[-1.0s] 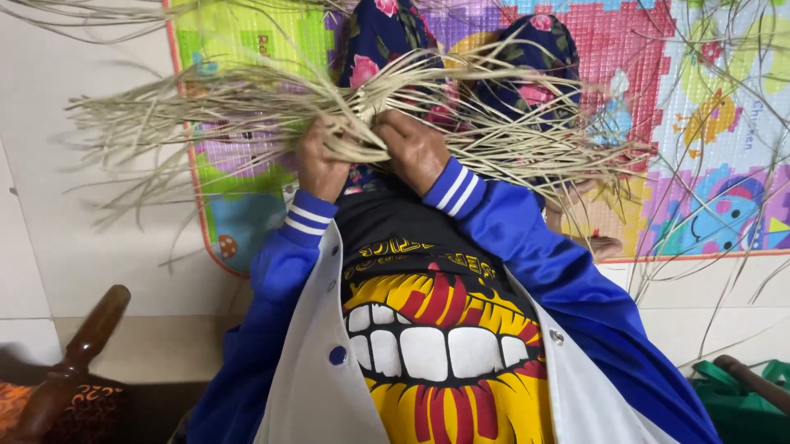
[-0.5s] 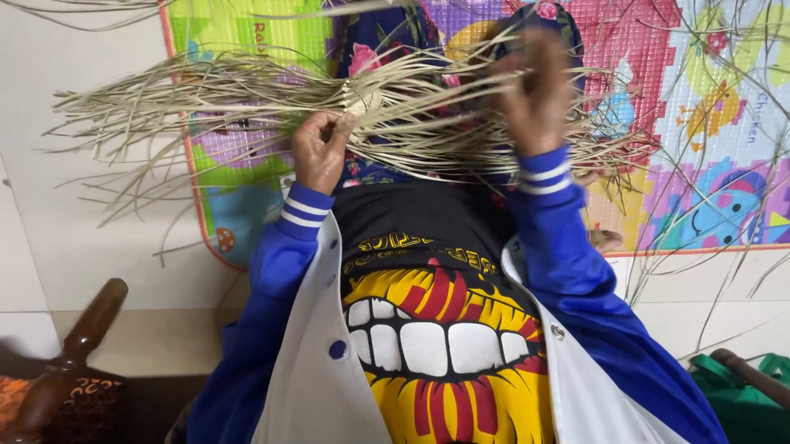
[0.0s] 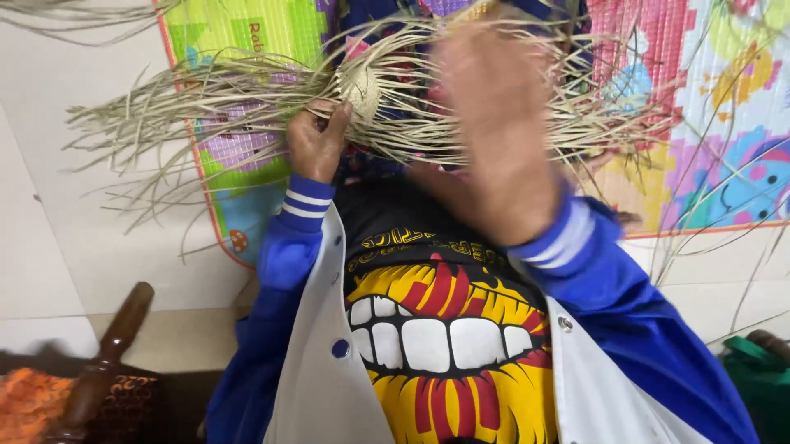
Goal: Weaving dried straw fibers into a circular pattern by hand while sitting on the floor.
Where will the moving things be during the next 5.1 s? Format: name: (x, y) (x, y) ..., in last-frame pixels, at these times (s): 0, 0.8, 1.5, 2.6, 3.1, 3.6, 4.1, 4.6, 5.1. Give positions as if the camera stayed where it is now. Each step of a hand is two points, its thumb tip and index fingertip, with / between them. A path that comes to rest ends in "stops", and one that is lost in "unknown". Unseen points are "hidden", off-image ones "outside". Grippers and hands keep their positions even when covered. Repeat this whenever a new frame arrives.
circular straw weaving with long loose fibers: (358, 90) (352, 108) (365, 98) (380, 109) (408, 111) (393, 120) (380, 95) (389, 86) (389, 86)
single dried straw strand: hidden hidden hidden hidden hidden hidden hidden (369, 107) (250, 151)
left hand: (348, 108)/(341, 112) (183, 81)/(189, 82) (343, 111)/(345, 108) (368, 122)/(367, 123) (392, 127)/(384, 122) (370, 123)/(369, 118) (351, 99)/(335, 70) (361, 117)/(375, 111) (20, 364)/(63, 379)
right hand: (421, 160)/(448, 65) (386, 149)/(384, 129) (364, 148)/(379, 124) (380, 118)/(387, 108) outside outside outside (375, 97)/(369, 97) outside

